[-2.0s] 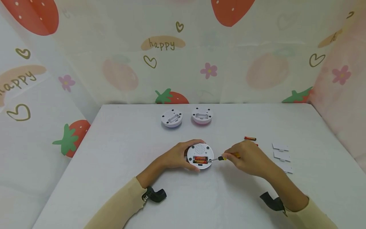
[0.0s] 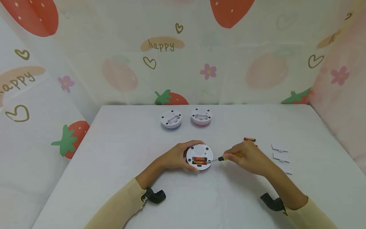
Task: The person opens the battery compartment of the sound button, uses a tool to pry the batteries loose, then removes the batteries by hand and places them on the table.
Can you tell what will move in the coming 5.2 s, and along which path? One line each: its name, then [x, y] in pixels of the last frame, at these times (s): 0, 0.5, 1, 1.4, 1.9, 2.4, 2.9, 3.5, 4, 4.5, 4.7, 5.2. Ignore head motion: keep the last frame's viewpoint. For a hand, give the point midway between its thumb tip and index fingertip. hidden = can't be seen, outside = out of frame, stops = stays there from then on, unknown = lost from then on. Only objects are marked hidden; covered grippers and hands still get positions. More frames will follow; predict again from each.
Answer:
yellow-handled screwdriver: [228, 157] [230, 155] [221, 170] [210, 189] [209, 196] stops
right hand: [219, 155] [221, 153] [214, 167] [208, 185] [209, 192] [207, 193] [207, 184] [206, 156] [203, 157] [202, 157] [202, 156] [207, 155]

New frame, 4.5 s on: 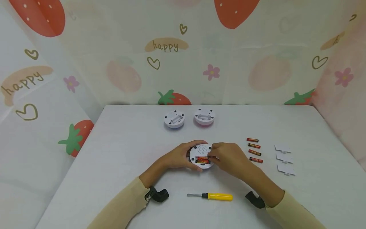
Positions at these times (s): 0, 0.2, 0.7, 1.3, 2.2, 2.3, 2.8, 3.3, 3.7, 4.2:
red and black battery: [202, 158] [204, 158] [209, 156] [223, 157] [244, 165] [246, 165] [253, 167] stops
right hand: [205, 156] [205, 156] [210, 155] [224, 156] [243, 163] [246, 164] [253, 166] stops

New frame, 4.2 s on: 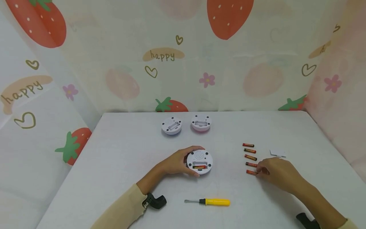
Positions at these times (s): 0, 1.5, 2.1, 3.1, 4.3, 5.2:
red and black battery: [200, 167] [200, 167] [200, 167] [201, 166] [234, 171] [248, 180]
right hand: [250, 171] [211, 158] [201, 164] [201, 163] [233, 170] [247, 178]

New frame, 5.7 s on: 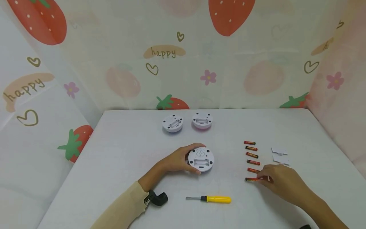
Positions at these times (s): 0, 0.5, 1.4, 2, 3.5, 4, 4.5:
white round sound button: [201, 160] [201, 159] [201, 160] [201, 160] [203, 157] [217, 141] [234, 123]
left hand: [199, 156] [199, 156] [199, 156] [200, 156] [198, 153] [209, 139] [225, 122]
right hand: [251, 177] [253, 179] [253, 179] [227, 160] [207, 154] [221, 140] [235, 124]

